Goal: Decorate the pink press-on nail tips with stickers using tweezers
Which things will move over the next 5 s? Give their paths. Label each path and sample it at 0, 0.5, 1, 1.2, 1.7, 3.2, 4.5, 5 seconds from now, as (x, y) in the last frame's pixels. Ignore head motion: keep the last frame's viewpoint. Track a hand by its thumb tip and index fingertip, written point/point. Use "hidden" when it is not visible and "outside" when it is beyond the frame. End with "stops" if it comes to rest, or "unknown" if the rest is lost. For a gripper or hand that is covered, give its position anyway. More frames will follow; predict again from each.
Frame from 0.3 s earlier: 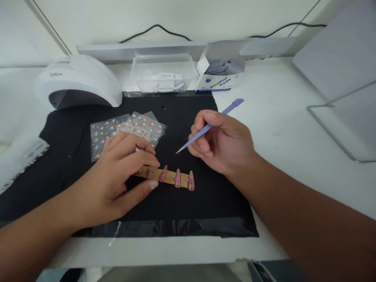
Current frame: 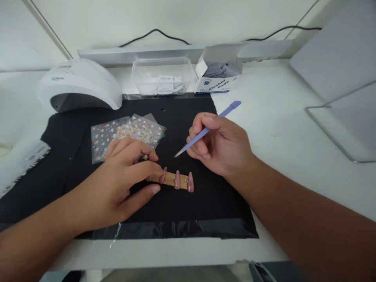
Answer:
purple tweezers: (207, 130) (209, 128) (217, 119) (216, 119) (216, 116) hidden (226, 212) hidden
clear sheet of yellow stickers: (126, 133) (126, 133) (126, 133) (123, 138) (124, 136) (117, 137) hidden hidden
left hand: (153, 179)/(163, 177) (146, 173)/(161, 159) (131, 154)/(131, 125) (132, 161)/(134, 128) (132, 152)/(132, 124) (135, 154)/(137, 126) (139, 186)/(140, 174) (139, 189)/(146, 171)
right hand: (199, 120)/(200, 131) (202, 118)/(203, 131) (211, 110)/(208, 119) (211, 110)/(208, 119) (210, 106)/(207, 117) unknown

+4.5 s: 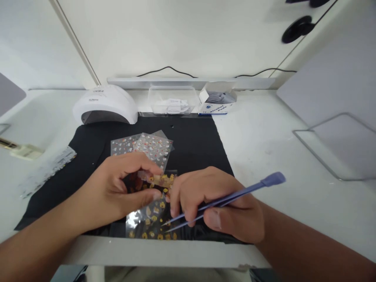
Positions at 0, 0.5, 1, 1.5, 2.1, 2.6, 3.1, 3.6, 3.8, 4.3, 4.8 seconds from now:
purple tweezers: (226, 199) (236, 214) (237, 209) (238, 212) (241, 201) (236, 195) (231, 192) (224, 185) stops
clear sheet of yellow stickers: (152, 205) (149, 195) (147, 191) (146, 188) (147, 186) (145, 187) (143, 189) (143, 191) (143, 192) (144, 193) (146, 194)
left hand: (159, 188)/(160, 178) (158, 190)/(164, 175) (157, 191)/(164, 181) (157, 192)/(176, 178) (155, 194)/(167, 182) (157, 195)/(168, 188) (158, 197)/(164, 193) (158, 199)/(163, 202) stops
right hand: (200, 219)/(197, 235) (210, 233)/(197, 245) (216, 225)/(197, 240) (229, 234)/(205, 246) (234, 214)/(202, 228) (239, 205)/(198, 198) (237, 201)/(196, 201) (225, 187)/(193, 194) (228, 185)/(193, 196) (224, 184)/(192, 194) (232, 184)/(194, 196)

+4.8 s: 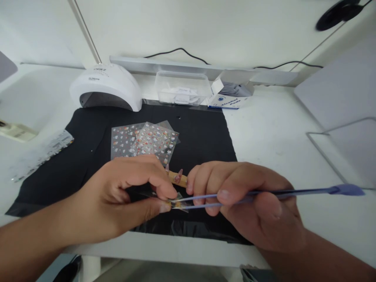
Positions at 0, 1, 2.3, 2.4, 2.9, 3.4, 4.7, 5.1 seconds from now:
purple tweezers: (266, 195) hidden hidden (274, 208) (273, 209) (275, 211) (274, 211) (273, 214)
clear sheet of yellow stickers: (162, 198) (171, 211) (167, 202) stops
left hand: (165, 199)/(175, 204) (175, 216)/(189, 202) (169, 199)/(181, 197) (170, 200)/(182, 198) (169, 199)/(184, 199) (169, 198)/(181, 198) (168, 197)/(181, 199) (169, 196)/(181, 195)

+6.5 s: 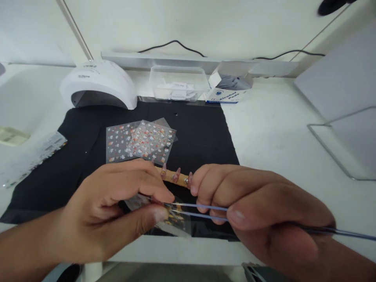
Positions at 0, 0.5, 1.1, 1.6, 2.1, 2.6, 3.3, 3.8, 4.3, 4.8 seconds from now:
clear sheet of yellow stickers: (163, 213) (166, 215) (166, 214) (164, 219) (160, 230) (156, 216) (150, 189) (143, 178) (141, 194) (134, 209)
left hand: (167, 210)/(179, 205) (174, 217)/(187, 212) (174, 216)/(188, 214) (171, 217)/(181, 201) (171, 219)/(165, 219) (168, 224)/(174, 210) (160, 202)/(165, 171) (155, 199)/(145, 136) (164, 188)/(168, 160) (162, 197)/(165, 178)

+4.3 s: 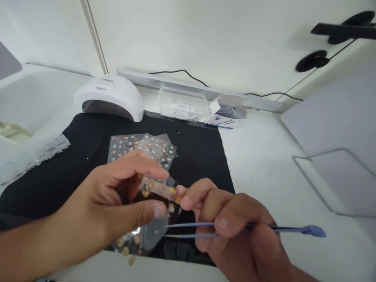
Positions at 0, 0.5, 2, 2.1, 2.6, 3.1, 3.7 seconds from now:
purple tweezers: (247, 229) hidden (249, 242) (252, 248) (253, 236) (229, 215) (226, 218)
clear sheet of yellow stickers: (147, 210) (140, 225) (147, 224) (146, 227) (145, 229) (148, 227) (143, 230)
left hand: (164, 206)/(172, 180) (161, 214)/(169, 197) (167, 217)/(194, 205) (165, 218)/(190, 206) (167, 222)/(174, 214) (154, 228)/(156, 230) (155, 230)/(146, 238)

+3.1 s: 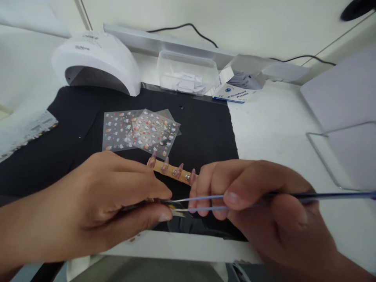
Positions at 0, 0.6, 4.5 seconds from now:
left hand: (161, 209)/(163, 211) (162, 211)/(152, 219) unknown

